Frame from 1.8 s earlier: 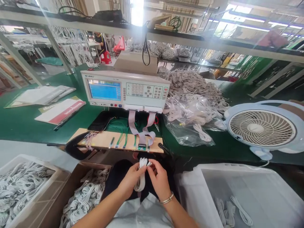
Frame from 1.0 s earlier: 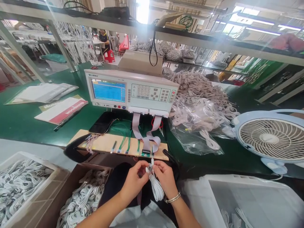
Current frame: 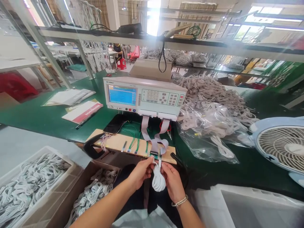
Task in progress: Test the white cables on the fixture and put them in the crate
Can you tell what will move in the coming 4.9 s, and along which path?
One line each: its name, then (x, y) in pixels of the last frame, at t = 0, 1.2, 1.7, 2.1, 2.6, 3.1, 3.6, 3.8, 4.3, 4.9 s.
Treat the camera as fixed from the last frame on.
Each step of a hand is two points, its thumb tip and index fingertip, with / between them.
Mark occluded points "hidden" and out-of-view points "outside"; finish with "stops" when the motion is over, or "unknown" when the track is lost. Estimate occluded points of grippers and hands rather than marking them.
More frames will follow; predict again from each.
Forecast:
coiled white cable: hidden hidden hidden outside (152, 191) (158, 197) (158, 184) (162, 184) (158, 177) (159, 178)
coiled white cable: hidden hidden hidden outside outside (180, 216) (170, 205) (174, 206) (165, 195) (171, 201)
right hand: (162, 165)/(160, 167) (227, 214)/(226, 212) outside outside (169, 184)/(168, 188) (166, 187)/(164, 184) (166, 180)/(164, 178) (162, 170)/(161, 172) (161, 164)/(158, 165) (162, 170)/(160, 168)

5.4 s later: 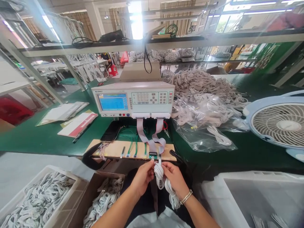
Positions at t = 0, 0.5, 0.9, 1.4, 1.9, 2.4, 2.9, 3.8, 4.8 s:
coiled white cable: (159, 175) (158, 172) (150, 185) hidden hidden hidden hidden hidden hidden
coiled white cable: (172, 195) (168, 184) (163, 185) (158, 185) (156, 186) (159, 182) (154, 188) (165, 183) (159, 180)
left hand: (153, 160)/(157, 163) (152, 156)/(156, 163) (154, 184)/(154, 178) unknown
right hand: (161, 165)/(158, 165) (158, 159)/(156, 165) (151, 182)/(151, 191) (136, 211)/(133, 211) (163, 176)/(161, 168) (165, 179)/(165, 178) (161, 175)/(158, 173) (160, 165)/(157, 166) (161, 165)/(158, 164)

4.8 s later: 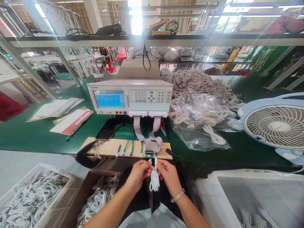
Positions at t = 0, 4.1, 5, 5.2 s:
coiled white cable: hidden (144, 182) (154, 177) (155, 176)
left hand: (151, 161)/(150, 166) (145, 174)/(145, 173) (158, 188)/(154, 175) (156, 187)/(153, 176)
right hand: (157, 163)/(154, 162) (145, 196)/(145, 179) (159, 178)/(159, 177) (160, 173)/(158, 171)

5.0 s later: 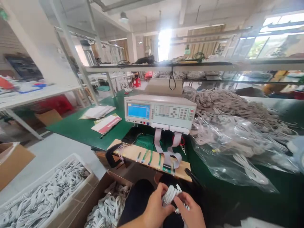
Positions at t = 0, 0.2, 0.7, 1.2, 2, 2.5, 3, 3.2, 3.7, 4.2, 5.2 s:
coiled white cable: (169, 196) (170, 194) (175, 199) (171, 195) (168, 193) (168, 190) (166, 194) (144, 196) hidden hidden hidden
coiled white cable: hidden (180, 216) (184, 212) (177, 206) (181, 212) (175, 214) (168, 216) (166, 216) (154, 196) (163, 204) (173, 194)
left hand: (172, 209)/(169, 194) (171, 207)/(168, 193) (171, 194)/(174, 193) (165, 179)/(161, 181) (166, 174)/(166, 179) (164, 165)/(170, 175) (173, 199)/(170, 180) (149, 203)/(149, 197) (158, 195)/(161, 193) (162, 188)/(168, 194) (166, 179)/(164, 184)
right hand: (175, 197)/(175, 197) (176, 193)/(174, 191) (174, 183)/(172, 184) (173, 179)/(170, 179) (172, 185)/(172, 185) (171, 176)/(167, 177) (166, 188)/(164, 195) (158, 193)/(157, 197) (164, 178)/(162, 178) (172, 190)/(172, 190) (172, 179)/(169, 182)

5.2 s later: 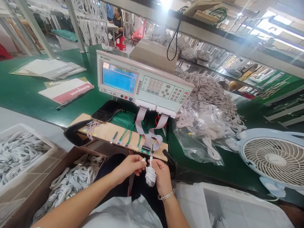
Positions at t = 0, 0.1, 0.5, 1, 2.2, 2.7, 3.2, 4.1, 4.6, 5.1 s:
coiled white cable: (151, 175) (149, 174) (147, 171) (146, 169) hidden hidden hidden hidden hidden hidden
coiled white cable: hidden hidden hidden hidden hidden hidden outside (144, 188) (143, 184) (153, 186)
coiled white cable: hidden hidden hidden hidden hidden hidden outside (162, 189) (175, 193) (161, 196)
left hand: (146, 162)/(143, 165) (146, 161)/(142, 164) (146, 157)/(144, 161) (145, 150)/(151, 158) unknown
right hand: (152, 161)/(149, 162) (152, 160)/(149, 161) (154, 164)/(149, 164) (152, 159)/(148, 162) outside outside outside (156, 181)/(153, 176) (155, 179)/(153, 171) (155, 167)/(153, 166)

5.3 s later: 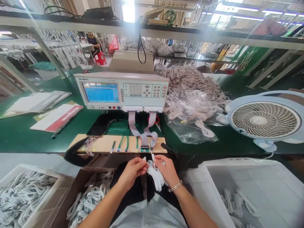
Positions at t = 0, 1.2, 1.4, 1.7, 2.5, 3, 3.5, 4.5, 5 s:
coiled white cable: (155, 175) (149, 173) (150, 174) (150, 175) (148, 172) (149, 172) (144, 187) hidden hidden
coiled white cable: (166, 181) (166, 181) (166, 181) (166, 182) (162, 178) (161, 176) (158, 178) (152, 182) (154, 185)
left hand: (146, 161)/(145, 164) (146, 154)/(146, 157) (147, 155)/(147, 157) (147, 155)/(146, 158) (145, 150)/(150, 156) (145, 148)/(151, 153) (147, 159)/(151, 161) (153, 180)/(154, 172) (148, 173)/(151, 179)
right hand: (154, 159)/(153, 159) (157, 161)/(155, 159) (157, 161)/(155, 160) (157, 161)/(155, 160) (155, 156)/(153, 159) (152, 154)/(151, 160) (150, 164)/(152, 172) (154, 170)/(150, 165) (157, 175)/(156, 173)

